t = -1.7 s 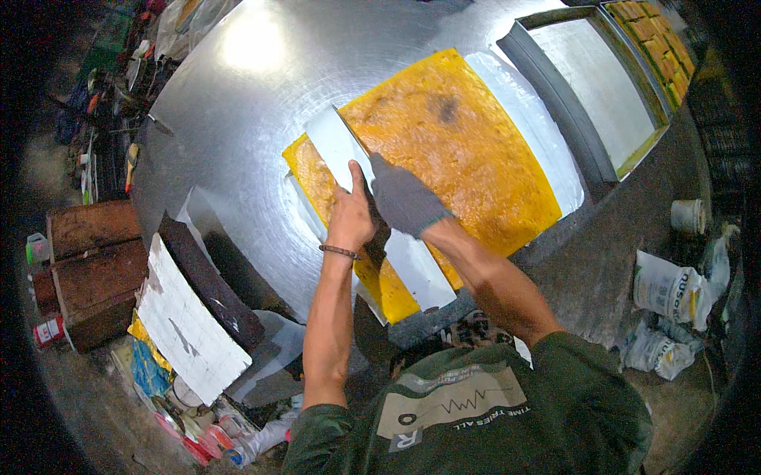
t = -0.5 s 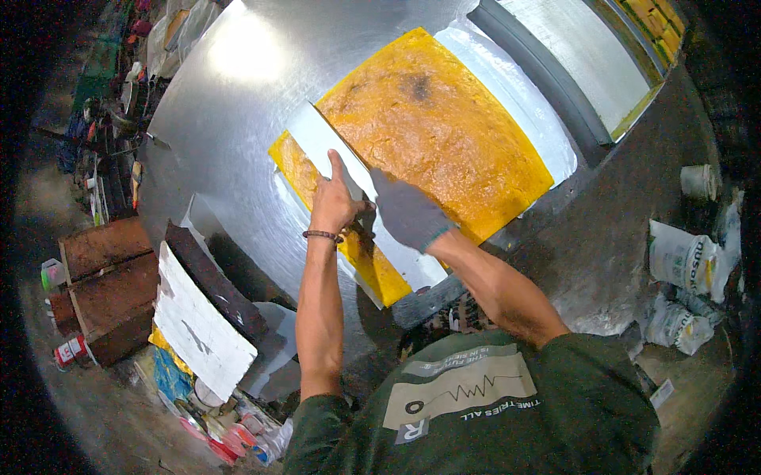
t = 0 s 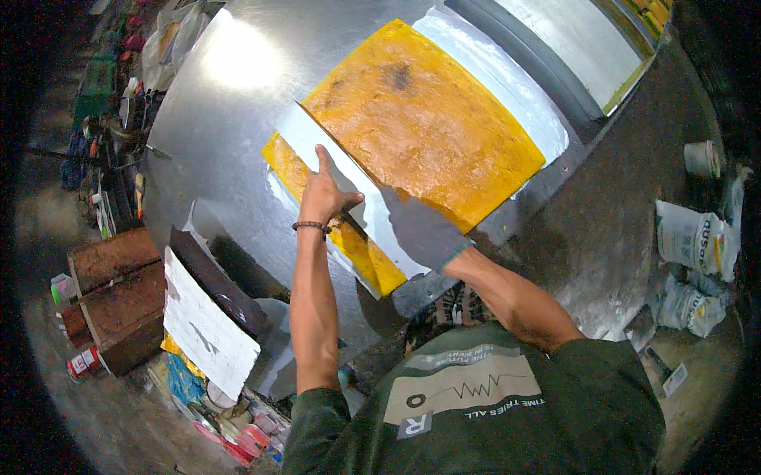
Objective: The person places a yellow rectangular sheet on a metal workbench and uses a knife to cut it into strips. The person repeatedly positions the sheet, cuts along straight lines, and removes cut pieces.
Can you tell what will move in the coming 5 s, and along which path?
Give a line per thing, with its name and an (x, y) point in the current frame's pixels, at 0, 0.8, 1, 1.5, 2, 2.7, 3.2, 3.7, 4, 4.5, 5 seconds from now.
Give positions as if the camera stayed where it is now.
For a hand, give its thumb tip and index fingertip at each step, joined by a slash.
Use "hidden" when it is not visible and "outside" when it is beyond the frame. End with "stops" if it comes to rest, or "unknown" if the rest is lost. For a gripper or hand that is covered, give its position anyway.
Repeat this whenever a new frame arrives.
white straightedge guide: (353, 194) (346, 191) (348, 189) (347, 188) (350, 191) (350, 191) (348, 189) (354, 186) (362, 188) (391, 157) (387, 157)
long knife with black handle: (370, 178) (385, 193) (407, 218) (413, 223) (438, 253) (458, 265) (458, 283) (452, 221) (442, 199) (482, 173) (476, 178)
left hand: (359, 200)/(313, 148) (354, 196)/(309, 145) (352, 195)/(308, 143) (349, 193)/(307, 142) (349, 191)/(307, 141) (345, 188)/(305, 139) (343, 187)/(302, 141) (364, 164)/(307, 140) (373, 158)/(315, 138) (409, 139)/(347, 119) (406, 138)/(347, 118)
right hand: (391, 209)/(385, 191) (416, 240)/(409, 217) (424, 249)/(419, 226) (435, 265)/(429, 235) (453, 287)/(446, 251) (471, 310)/(462, 275) (485, 324)/(480, 295) (463, 288)/(475, 269) (435, 260)/(447, 246) (463, 240)/(469, 235) (462, 241)/(465, 235)

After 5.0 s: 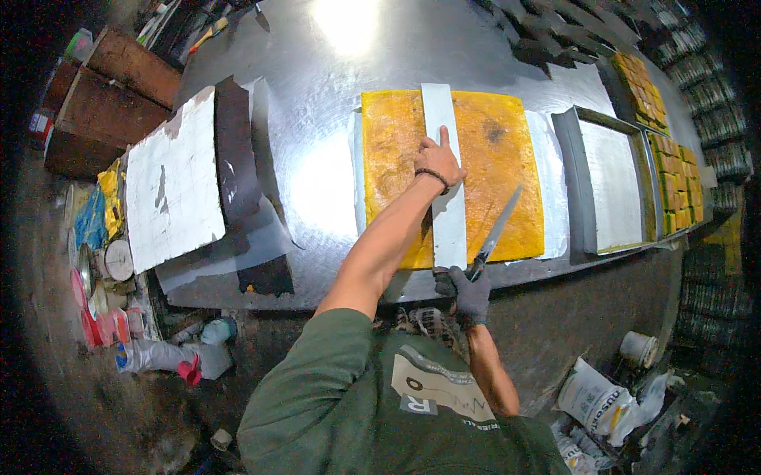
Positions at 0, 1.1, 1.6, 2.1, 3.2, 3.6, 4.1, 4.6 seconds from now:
white straightedge guide: (446, 175) (449, 174) (448, 174) (445, 175) (437, 172) (436, 173) (432, 175) (428, 177)
long knife with black handle: (495, 233) (497, 229) (497, 226) (491, 224) (454, 115) (457, 113) (458, 128) (456, 134)
left hand: (465, 173)/(438, 128) (459, 178)/(440, 126) (457, 176)/(440, 124) (453, 177)/(438, 124) (436, 194)/(436, 131) (433, 192)/(436, 132) (422, 175)/(434, 133) (421, 181)/(431, 129)
right hand: (454, 270)/(457, 268) (460, 267)/(458, 267) (461, 266)/(457, 267) (462, 266)/(465, 268) (451, 148)/(461, 133) (454, 150)/(462, 135) (455, 156)/(464, 143) (452, 175)/(461, 158)

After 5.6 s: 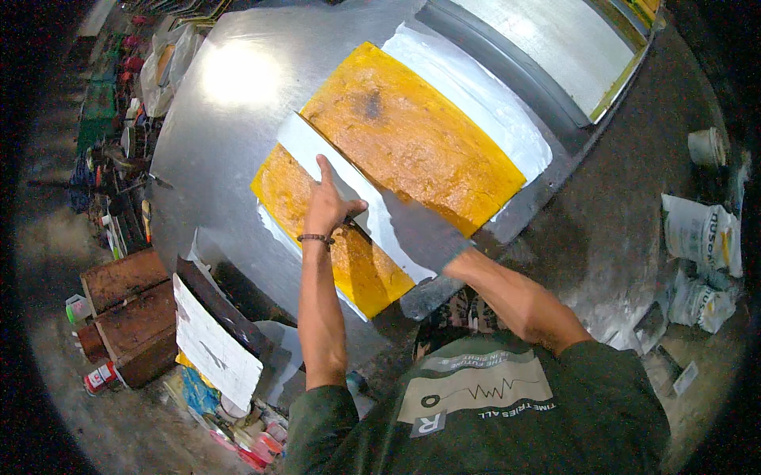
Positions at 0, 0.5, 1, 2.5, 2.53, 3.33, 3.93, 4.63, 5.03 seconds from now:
white straightedge guide: (353, 198) (350, 201) (351, 198) (353, 203) (352, 203) (351, 196) (359, 196) (389, 159) (389, 162)
long knife with black handle: (370, 183) (383, 194) (416, 227) (445, 260) (446, 262) (504, 299) (432, 199) (480, 167) (477, 168)
left hand: (364, 206)/(314, 155) (358, 204)/(311, 156) (356, 203)/(309, 153) (350, 203)/(307, 157) (349, 203)/(306, 158) (349, 196)/(306, 154) (367, 172)/(310, 154) (403, 145)/(342, 129) (403, 147)/(343, 131)
right hand: (396, 217)/(391, 197) (411, 237)/(407, 214) (430, 257)/(426, 232) (473, 305)/(466, 272) (473, 305)/(466, 272) (526, 338)/(527, 311) (443, 266)/(456, 252) (478, 241)/(482, 239) (478, 241)/(481, 237)

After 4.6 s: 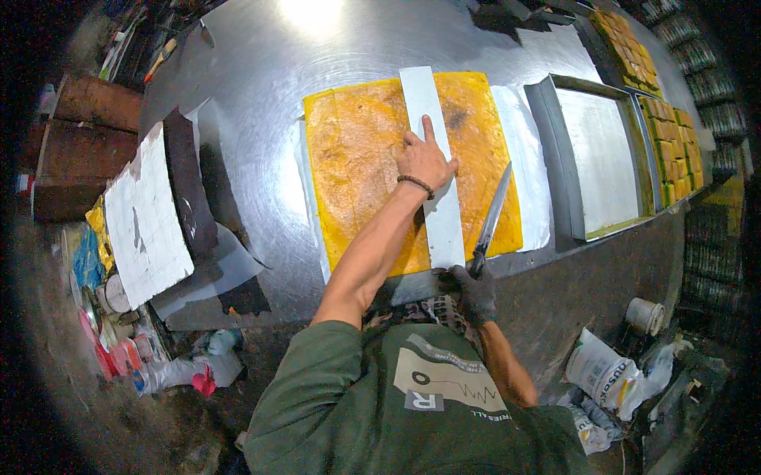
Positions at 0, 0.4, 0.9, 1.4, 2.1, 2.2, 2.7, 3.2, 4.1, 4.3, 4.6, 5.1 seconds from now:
white straightedge guide: (435, 165) (434, 167) (436, 165) (440, 166) (433, 169) (431, 169) (424, 171) (425, 170) (419, 173) (415, 174) (411, 172) (410, 170)
long knife with black handle: (493, 217) (491, 217) (495, 217) (498, 216) (490, 191) (474, 156) (439, 101) (442, 110) (443, 125) (444, 125) (444, 136) (451, 151)
left hand: (453, 163)/(419, 116) (452, 165)/(418, 118) (459, 163)/(418, 115) (451, 167)/(420, 114) (443, 176)/(418, 118) (440, 178)/(416, 119) (419, 171)/(412, 120) (421, 173)/(414, 120) (405, 162)/(409, 118) (405, 166)/(406, 116) (404, 172)/(404, 115) (410, 176)/(403, 111)
right hand: (456, 270)/(459, 271) (458, 270)/(459, 269) (461, 270)/(464, 268) (466, 266)/(469, 264) (485, 238)/(493, 222) (477, 209)/(487, 184) (441, 142)/(448, 124) (442, 140)/(446, 123) (446, 158)/(449, 143) (447, 162)/(450, 147) (448, 172)/(451, 157) (451, 192)/(453, 181)

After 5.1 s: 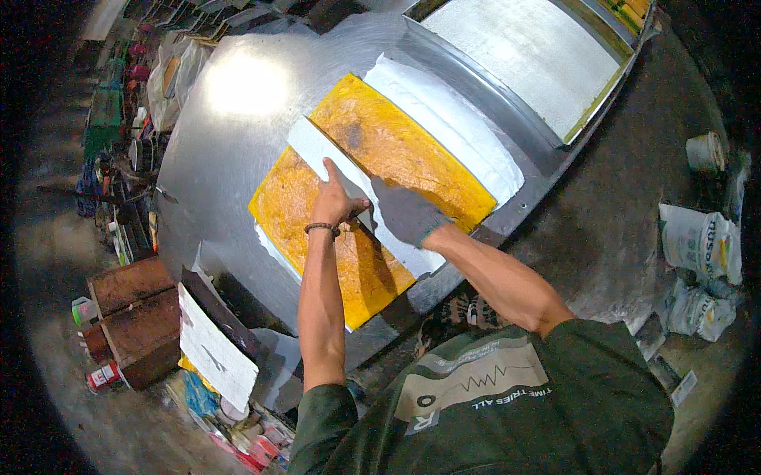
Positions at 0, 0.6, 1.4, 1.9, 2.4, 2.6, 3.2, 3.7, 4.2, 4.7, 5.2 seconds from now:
white straightedge guide: (361, 199) (360, 199) (359, 199) (361, 199) (361, 198) (361, 199) (360, 198) (366, 197) (391, 164) (393, 163) (398, 158)
long knife with black handle: (363, 171) (379, 187) (417, 225) (440, 251) (446, 257) (457, 269) (500, 280) (442, 197) (484, 169) (483, 166) (494, 159)
left hand: (365, 205)/(320, 159) (362, 203)/(317, 160) (356, 197)/(316, 155) (357, 199)/(315, 159) (356, 199)/(315, 159) (354, 198)/(314, 155) (359, 200)/(315, 158) (377, 173)/(320, 156) (407, 146)/(348, 131) (411, 142)/(352, 132) (414, 143)/(354, 127)
right hand: (387, 205)/(386, 193) (405, 226)/(401, 207) (437, 258)/(430, 229) (458, 283)/(449, 251) (470, 296)/(461, 262) (482, 309)/(473, 277) (527, 329)/(529, 301) (440, 263)/(453, 251) (474, 236)/(484, 236) (473, 235)/(483, 234) (483, 228)/(492, 217)

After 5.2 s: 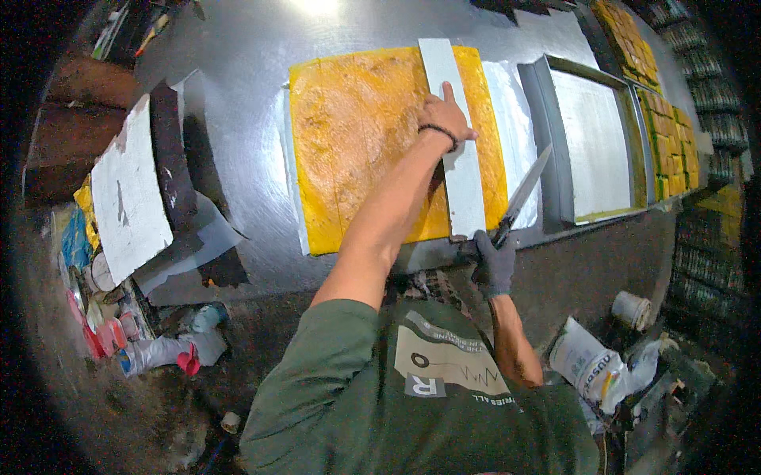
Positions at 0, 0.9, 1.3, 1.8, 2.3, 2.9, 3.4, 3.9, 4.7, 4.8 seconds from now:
white straightedge guide: (457, 135) (452, 138) (444, 139) (438, 139) (435, 142) (433, 142) (430, 141) stops
long knife with black handle: (523, 194) (513, 187) (470, 91) (459, 74) (462, 77) (462, 79) (466, 114) (469, 122) (469, 162) (469, 185)
left hand: (477, 136)/(440, 85) (457, 146)/(437, 86) (449, 147)/(430, 86) (442, 147)/(430, 89) (432, 144)/(429, 88) (428, 136)/(425, 88) (421, 137)/(421, 86) (427, 146)/(418, 84) (428, 139)/(419, 77) (431, 136)/(426, 74)
right hand: (479, 235)/(488, 232) (489, 230)/(495, 228) (473, 134)/(485, 112) (458, 104)/(467, 86) (463, 111)/(467, 101) (462, 120)/(465, 109) (465, 143)/(468, 129) (468, 161)/(472, 147) (466, 208)/(469, 191) (467, 217)/(470, 198)

